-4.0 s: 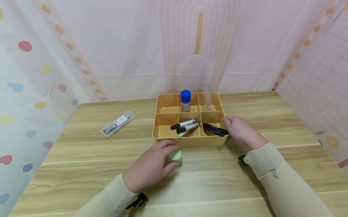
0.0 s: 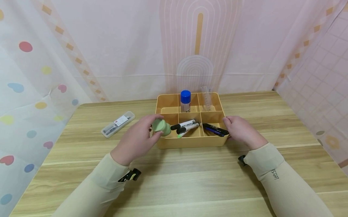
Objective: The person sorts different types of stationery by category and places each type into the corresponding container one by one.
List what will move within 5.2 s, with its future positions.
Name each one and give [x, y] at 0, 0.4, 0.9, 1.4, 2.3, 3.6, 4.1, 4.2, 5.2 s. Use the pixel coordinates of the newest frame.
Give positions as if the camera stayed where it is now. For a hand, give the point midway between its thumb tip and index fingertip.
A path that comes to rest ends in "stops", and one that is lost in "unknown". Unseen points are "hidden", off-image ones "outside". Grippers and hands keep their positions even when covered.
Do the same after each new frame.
light green cylindrical stamp: [162, 127] [163, 127] [165, 128] [167, 128] [171, 127] stops
left hand: [156, 125] [158, 125] [161, 127] [164, 127] [167, 127] [169, 129] stops

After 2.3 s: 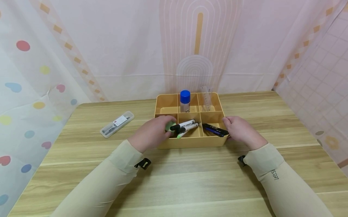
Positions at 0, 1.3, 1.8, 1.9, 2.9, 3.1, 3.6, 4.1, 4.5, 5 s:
left hand: [167, 128] [168, 130] [168, 129] [168, 129] [169, 130] [169, 129] [167, 128] [165, 127] [163, 126] [157, 124]

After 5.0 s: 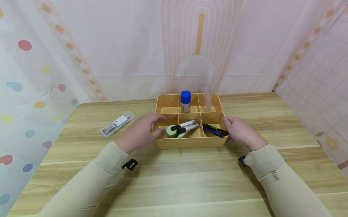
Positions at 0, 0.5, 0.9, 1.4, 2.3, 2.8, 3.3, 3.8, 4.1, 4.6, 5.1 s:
left hand: [158, 125] [150, 120] [140, 116] [126, 115] [112, 118] [110, 120] [109, 122] [109, 124] [109, 125] stops

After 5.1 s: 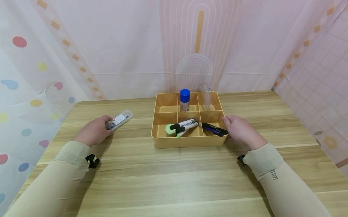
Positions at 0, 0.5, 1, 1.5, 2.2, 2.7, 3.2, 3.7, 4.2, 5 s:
clear plastic compass case with white label: [117, 122] [117, 121] [117, 121] [118, 119] [124, 113] [131, 110] [137, 108] [144, 105] [148, 104] hidden
left hand: [106, 126] [106, 126] [106, 126] [107, 124] [113, 117] [120, 115] [126, 112] [131, 108] [135, 107] unknown

